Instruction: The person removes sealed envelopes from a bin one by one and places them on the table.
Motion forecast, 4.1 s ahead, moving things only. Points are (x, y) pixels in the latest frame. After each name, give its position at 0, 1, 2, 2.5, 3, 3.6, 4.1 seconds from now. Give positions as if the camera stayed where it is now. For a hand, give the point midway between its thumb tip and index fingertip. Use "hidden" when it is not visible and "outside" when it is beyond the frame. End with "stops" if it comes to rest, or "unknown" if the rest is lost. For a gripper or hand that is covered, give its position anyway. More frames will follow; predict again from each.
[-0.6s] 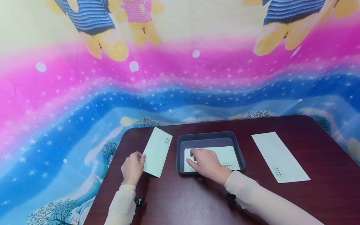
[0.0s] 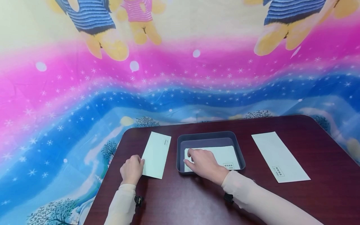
left hand: (143, 163) (143, 168) (148, 161) (154, 155) (159, 154) (166, 153) (171, 153)
right hand: (189, 160) (186, 161) (188, 160) (193, 156) (198, 157) (204, 156) (206, 154)

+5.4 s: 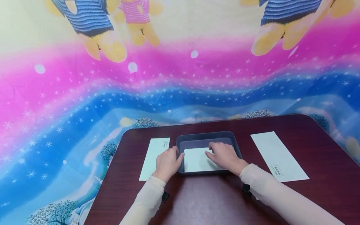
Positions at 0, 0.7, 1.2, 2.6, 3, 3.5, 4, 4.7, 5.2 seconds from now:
pale green envelope: (206, 160) (206, 160) (206, 160) (206, 160) (206, 160) (212, 158) (212, 158) (214, 157) (215, 155)
left hand: (182, 154) (188, 156) (191, 157) (193, 158) (194, 158) (193, 158) (194, 158) stops
right hand: (209, 152) (211, 152) (213, 151) (216, 156) (217, 156) (217, 156) (216, 154) (217, 149) (217, 145)

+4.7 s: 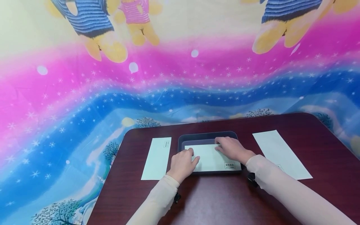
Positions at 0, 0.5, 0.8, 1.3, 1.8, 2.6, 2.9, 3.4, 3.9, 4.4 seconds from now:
pale green envelope: (212, 157) (213, 155) (214, 153) (216, 151) (217, 149) (223, 146) (225, 146) (230, 146) (235, 145) (242, 145)
left hand: (198, 158) (198, 156) (198, 155) (199, 154) (199, 153) (200, 152) (202, 152) (203, 154) (208, 153) (212, 153)
right hand: (218, 149) (219, 145) (219, 143) (222, 141) (224, 138) (231, 136) (235, 136) (242, 137) (248, 137) (256, 138)

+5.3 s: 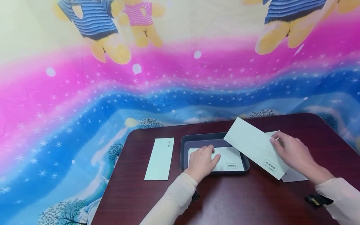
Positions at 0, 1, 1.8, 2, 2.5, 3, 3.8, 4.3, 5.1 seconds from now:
pale green envelope: (257, 148) (272, 152) (283, 156) (284, 156) (285, 155) (287, 156) (288, 157) (288, 158) (291, 161)
left hand: (218, 155) (224, 156) (230, 158) (231, 159) (233, 160) (235, 161) (244, 164) (246, 166) (249, 168)
right hand: (273, 141) (292, 144) (305, 151) (307, 151) (310, 152) (311, 152) (310, 157) (311, 159) (314, 163)

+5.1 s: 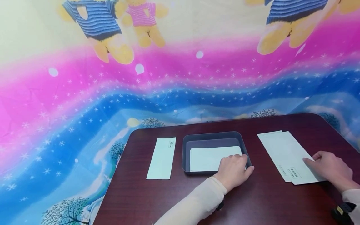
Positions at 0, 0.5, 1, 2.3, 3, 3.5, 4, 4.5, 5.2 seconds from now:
left hand: (251, 167) (252, 168) (255, 169) (247, 164) (243, 163) (238, 160) (232, 160) (226, 158) (219, 155)
right hand: (315, 163) (315, 161) (310, 156) (292, 154) (285, 155) (276, 158) (267, 157) (261, 159) (252, 159)

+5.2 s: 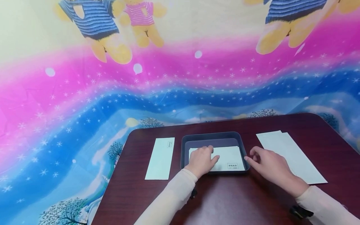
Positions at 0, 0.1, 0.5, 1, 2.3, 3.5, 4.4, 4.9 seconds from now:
pale green envelope: (220, 158) (220, 158) (220, 158) (220, 158) (213, 158) (211, 155) (212, 152) (208, 151)
left hand: (217, 155) (216, 154) (212, 154) (207, 154) (203, 151) (203, 146) (203, 143) (200, 143)
right hand: (251, 159) (249, 159) (243, 159) (237, 159) (235, 161) (233, 161) (230, 160) (230, 159)

